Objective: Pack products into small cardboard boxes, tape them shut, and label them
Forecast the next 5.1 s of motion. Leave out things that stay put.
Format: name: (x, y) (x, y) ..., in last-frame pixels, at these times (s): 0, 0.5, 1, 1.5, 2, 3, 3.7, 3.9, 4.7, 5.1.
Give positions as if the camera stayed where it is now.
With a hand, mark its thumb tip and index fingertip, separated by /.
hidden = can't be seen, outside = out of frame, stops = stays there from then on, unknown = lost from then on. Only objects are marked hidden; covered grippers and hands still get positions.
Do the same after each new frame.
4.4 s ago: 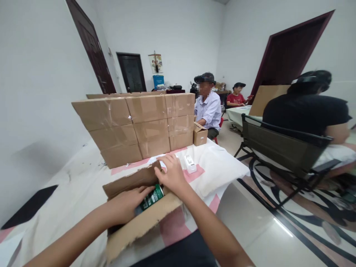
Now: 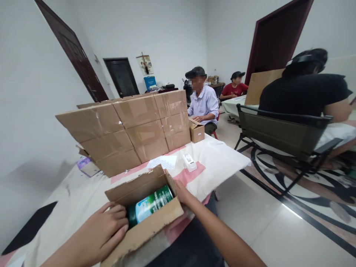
small cardboard box: (142, 215) (143, 211) (143, 214) (142, 208) (144, 205) (135, 193) stops
left hand: (131, 223)/(121, 231) (121, 219)/(128, 207) (98, 254)/(114, 222) (109, 224)/(104, 197) (141, 217)/(140, 200) (198, 174)/(200, 167) (189, 168)/(188, 156) (190, 168)/(188, 156) (192, 169)/(187, 155) (191, 167)/(182, 154)

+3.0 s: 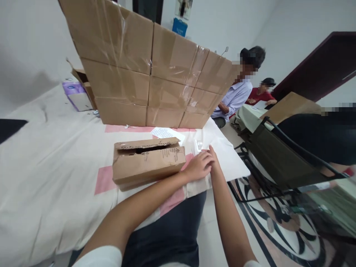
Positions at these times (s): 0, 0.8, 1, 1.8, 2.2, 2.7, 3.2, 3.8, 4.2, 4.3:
left hand: (210, 168)/(215, 163) (199, 156)/(202, 144) (198, 157)/(202, 144) (200, 159)/(202, 143) (199, 155)/(197, 139) (199, 156)/(195, 139) (198, 155)/(194, 138) (200, 157)/(196, 138) stops

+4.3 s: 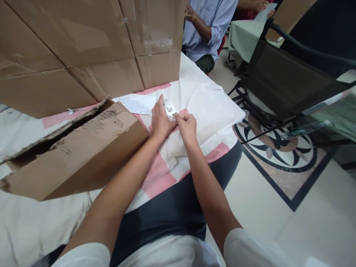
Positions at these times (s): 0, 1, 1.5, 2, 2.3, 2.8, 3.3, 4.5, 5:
left hand: (180, 116)/(164, 95) (175, 118)/(164, 96) (174, 118)/(165, 96) (176, 119)/(165, 97) (175, 122)/(167, 101) (174, 122)/(166, 99) (173, 115)/(165, 101) (207, 111)/(204, 107) (204, 106)/(201, 103)

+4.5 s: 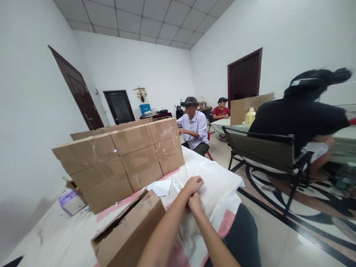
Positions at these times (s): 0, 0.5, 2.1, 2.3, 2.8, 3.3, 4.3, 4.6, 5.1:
strip of clear tape: hidden hidden hidden hidden hidden hidden (155, 223) (137, 225) (123, 217)
left hand: (206, 182)/(204, 179) (202, 179)/(200, 177) (202, 182)/(200, 179) (202, 181)/(199, 179) (202, 181)/(200, 178) (203, 179)/(200, 177) (152, 221)/(151, 218) (118, 240)/(118, 246) (112, 222)/(110, 231)

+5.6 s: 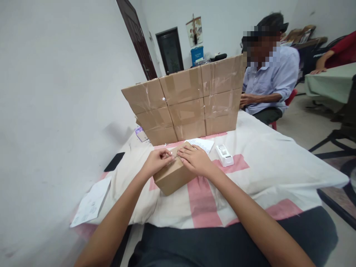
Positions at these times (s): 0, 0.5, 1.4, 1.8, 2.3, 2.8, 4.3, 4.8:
small cardboard box: (175, 171) (175, 169) (163, 157) (158, 155) (153, 159) stops
strip of clear tape: (174, 154) (175, 157) (157, 152) stops
white label sheet: (202, 145) (202, 145) (193, 143) (190, 146) (192, 146) (194, 148) (195, 153) (199, 153)
left hand: (175, 158)/(171, 158) (174, 158)/(170, 153) (158, 167)/(160, 158) (166, 173)/(169, 169) (179, 175)/(180, 175) (202, 172)/(203, 174) (203, 169)/(198, 163) (198, 167)/(198, 164)
right hand: (182, 158)/(177, 154) (182, 158)/(177, 155) (200, 144)/(202, 138) (197, 151)/(202, 147) (198, 152)/(201, 147) (201, 155)/(202, 155) (200, 160)/(209, 150) (201, 161)/(211, 148)

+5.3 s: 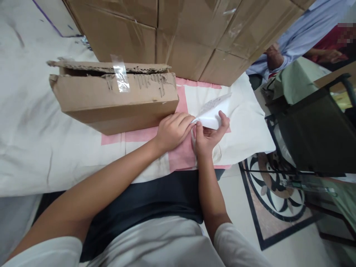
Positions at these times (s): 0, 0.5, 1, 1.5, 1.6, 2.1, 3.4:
white label sheet: (212, 112) (214, 110) (213, 96) (204, 108) (204, 109) (190, 100) (185, 87)
left hand: (193, 124)/(193, 121) (189, 121)/(191, 123) (191, 122)/(189, 124) (187, 119)/(186, 123) (187, 119)/(186, 124) stops
right hand: (199, 123)/(218, 109) (201, 124)/(203, 116) (204, 125)/(207, 120) (203, 121)/(207, 117) (201, 121)/(207, 115) (195, 117)/(196, 113) (193, 100)/(193, 95)

